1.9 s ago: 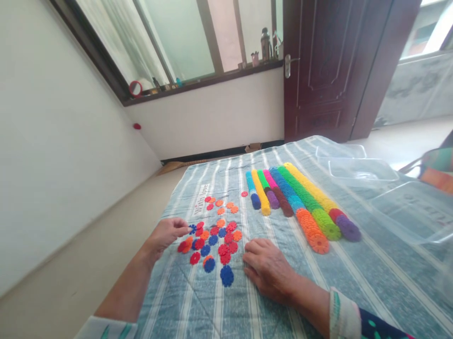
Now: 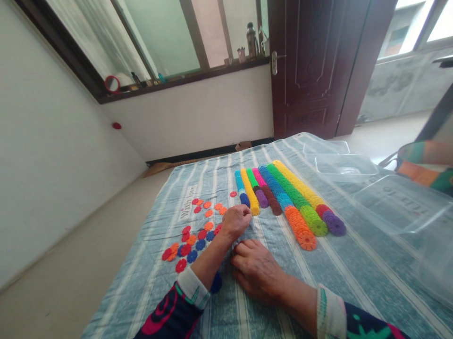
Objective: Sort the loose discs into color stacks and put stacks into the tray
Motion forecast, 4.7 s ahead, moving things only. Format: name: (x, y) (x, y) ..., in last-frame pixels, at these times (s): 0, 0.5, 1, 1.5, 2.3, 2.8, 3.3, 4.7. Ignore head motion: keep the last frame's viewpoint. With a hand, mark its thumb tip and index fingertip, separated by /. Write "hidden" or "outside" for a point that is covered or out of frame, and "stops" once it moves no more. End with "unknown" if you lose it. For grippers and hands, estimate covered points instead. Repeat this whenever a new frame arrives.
left hand: (249, 216)/(251, 218) (250, 215)/(252, 215) (250, 215)/(252, 213) (251, 214)/(253, 214) (251, 213)/(254, 213) (192, 230)/(195, 234) (182, 259)/(185, 255) (242, 206)/(241, 209)

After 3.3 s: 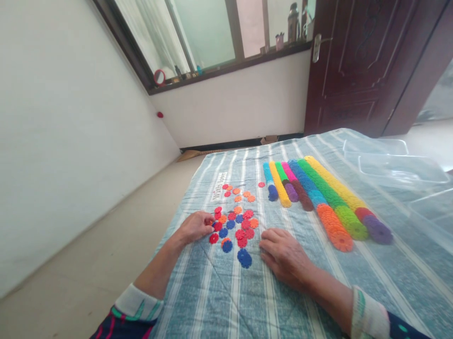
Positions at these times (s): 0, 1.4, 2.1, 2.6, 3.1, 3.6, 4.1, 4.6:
dark blue plastic disc: (213, 225) hidden (262, 200) (262, 200) (262, 200) (262, 200) (262, 200) hidden
left hand: (213, 230)/(216, 228) (270, 194)/(268, 196) (259, 198)/(259, 198) (276, 196)/(277, 201) (272, 192)/(272, 198) (251, 176)/(250, 178) (256, 185)/(258, 187) (266, 192)/(268, 196)

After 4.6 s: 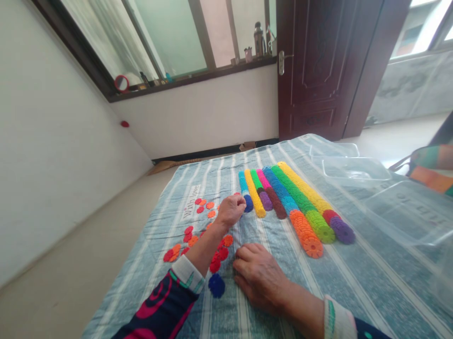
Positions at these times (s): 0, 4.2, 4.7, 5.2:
left hand: (242, 206)/(245, 210) (166, 244)/(169, 243) stops

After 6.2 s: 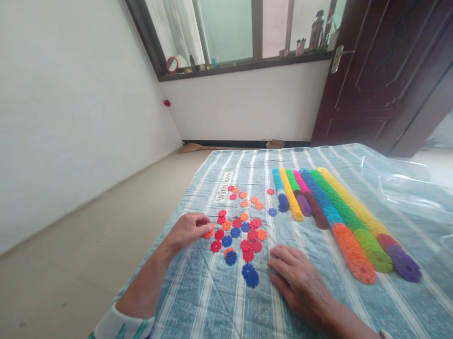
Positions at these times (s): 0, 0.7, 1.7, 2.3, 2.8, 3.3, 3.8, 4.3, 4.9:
dark blue plastic disc: (272, 212) (272, 212) (272, 212) (272, 212) (272, 212) (272, 212) (271, 210) (286, 204) (286, 206)
dark blue plastic disc: (226, 241) (227, 239) (283, 204) (284, 203) (285, 205) (285, 205) (285, 205) hidden hidden
left hand: (214, 228)/(212, 231) (225, 239)/(221, 241) (280, 206)/(277, 204) (279, 206)/(280, 205) (257, 204)/(255, 209) (260, 214)/(261, 218) (269, 209)/(270, 209) (282, 203)/(285, 205) (261, 204)/(263, 208)
right hand: (275, 272)/(267, 272) (272, 271)/(271, 276) (267, 267)/(271, 272) stops

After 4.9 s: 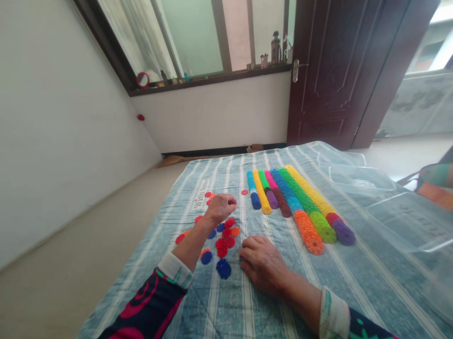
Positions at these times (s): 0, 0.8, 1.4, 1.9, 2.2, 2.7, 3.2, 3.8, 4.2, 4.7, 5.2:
dark blue plastic disc: (221, 227) (219, 228) (256, 204) (256, 207) (256, 207) (256, 207) (256, 207) hidden hidden hidden hidden
dark blue plastic disc: (212, 234) (212, 234) (212, 234) (212, 234) (212, 234) (212, 236) (242, 217) (257, 207) stops
left hand: (234, 207)/(237, 210) (217, 229)/(216, 229) (254, 205)/(255, 208) (236, 206)/(237, 211) (209, 229)/(208, 234) (210, 238)/(207, 240) (239, 217)/(236, 221) (253, 206)/(254, 210) (254, 208)/(253, 211) (244, 212)/(240, 218) (220, 273)/(221, 270)

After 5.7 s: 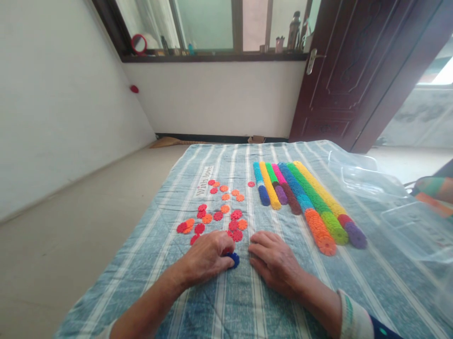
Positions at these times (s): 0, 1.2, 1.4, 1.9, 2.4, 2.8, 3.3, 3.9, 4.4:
dark blue plastic disc: (234, 261) (248, 218) (262, 205) (266, 199) (267, 202) (267, 202) (267, 202) hidden hidden
dark blue plastic disc: (229, 256) (229, 256) (229, 256) (229, 256) (229, 256) (230, 251) (246, 231) (267, 199) (268, 201)
left hand: (229, 263)/(228, 262) (243, 219)/(240, 224) (257, 206)/(254, 211) (261, 200)/(261, 203) (232, 221)/(227, 228) (224, 253)/(223, 256) (242, 230)/(238, 234) (262, 199)/(264, 203) (233, 215)/(230, 220)

